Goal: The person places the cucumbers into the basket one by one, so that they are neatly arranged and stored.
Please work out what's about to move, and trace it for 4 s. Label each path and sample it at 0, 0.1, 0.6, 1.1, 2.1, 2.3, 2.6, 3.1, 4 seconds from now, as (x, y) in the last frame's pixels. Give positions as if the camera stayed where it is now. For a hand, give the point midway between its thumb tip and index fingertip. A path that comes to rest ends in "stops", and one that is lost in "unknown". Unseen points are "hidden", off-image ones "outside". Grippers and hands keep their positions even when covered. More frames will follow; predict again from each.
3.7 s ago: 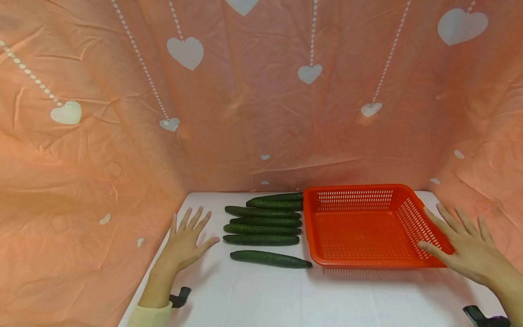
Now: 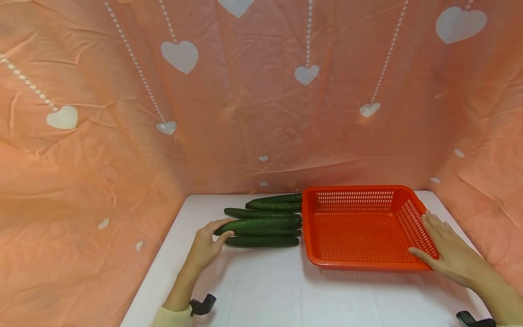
green cucumber: (258, 224) (261, 222) (292, 219) (330, 231) (368, 243) (371, 251) (371, 257) stops
left hand: (232, 227) (235, 226) (266, 223) (303, 229) (350, 240) (352, 246) (344, 238) (301, 223) (250, 236)

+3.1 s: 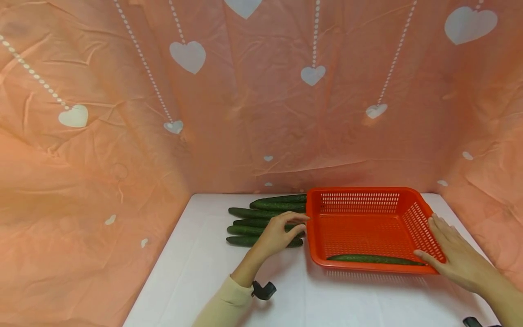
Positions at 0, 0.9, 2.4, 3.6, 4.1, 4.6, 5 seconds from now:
green cucumber: (251, 241) (251, 241) (263, 245) (298, 222) (335, 224) (362, 233) (378, 244)
left hand: (305, 224) (254, 236) (240, 244) (273, 221) (309, 221) (338, 226) (354, 236)

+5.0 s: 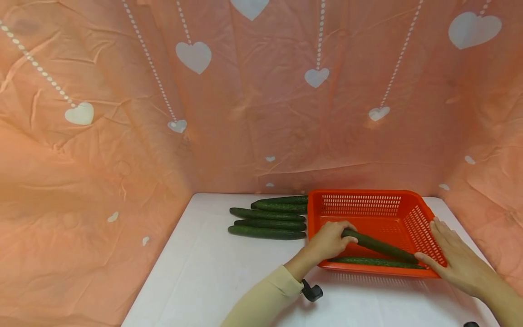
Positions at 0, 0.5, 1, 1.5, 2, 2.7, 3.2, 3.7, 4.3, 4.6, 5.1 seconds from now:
green cucumber: (379, 246) (374, 247) (369, 237) stops
green cucumber: (266, 233) (266, 233) (266, 233) (266, 233) (266, 233) (268, 233) (268, 236) (268, 236) (265, 227) (266, 215) (298, 219)
left hand: (355, 237) (356, 237) (319, 218) (281, 216) (260, 224) (246, 233) (243, 237) (244, 237) (237, 231) (240, 223) (271, 223)

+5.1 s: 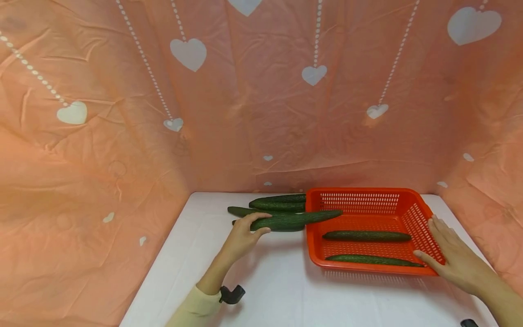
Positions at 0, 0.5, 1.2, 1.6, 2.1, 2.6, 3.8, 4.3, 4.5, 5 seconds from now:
green cucumber: (295, 219) (334, 227) (373, 237) (375, 243) (376, 248) (368, 245) stops
left hand: (268, 223) (303, 227) (341, 234) (348, 238) (350, 238) (322, 217) (254, 220) (248, 225) stops

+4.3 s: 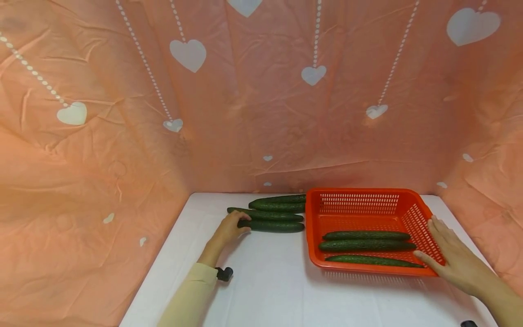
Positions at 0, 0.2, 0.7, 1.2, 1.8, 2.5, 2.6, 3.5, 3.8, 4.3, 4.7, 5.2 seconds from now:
green cucumber: (269, 226) (269, 227) (270, 229) (268, 226) (272, 209) (314, 209) (319, 210) (355, 212) (362, 218) (364, 221) (358, 225) (358, 225)
left hand: (247, 225) (247, 226) (248, 229) (246, 225) (249, 212) (290, 208) (295, 207) (334, 207) (340, 212) (343, 214) (339, 208) (303, 199)

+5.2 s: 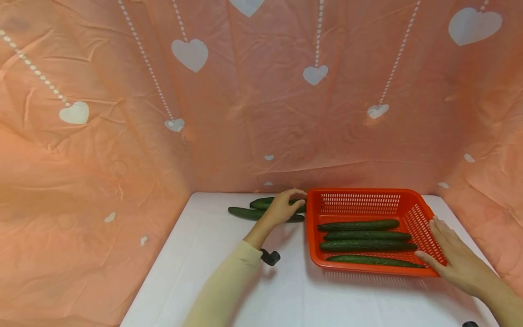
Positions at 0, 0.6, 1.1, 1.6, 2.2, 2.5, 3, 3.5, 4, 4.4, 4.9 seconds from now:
green cucumber: (259, 215) (259, 215) (259, 215) (267, 217) (267, 218) (267, 218) (266, 216) (273, 207) (304, 206) (332, 209) (364, 230)
left hand: (304, 199) (262, 201) (246, 207) (242, 213) (241, 218) (240, 218) (236, 214) (245, 203) (270, 199) (296, 203) (326, 219)

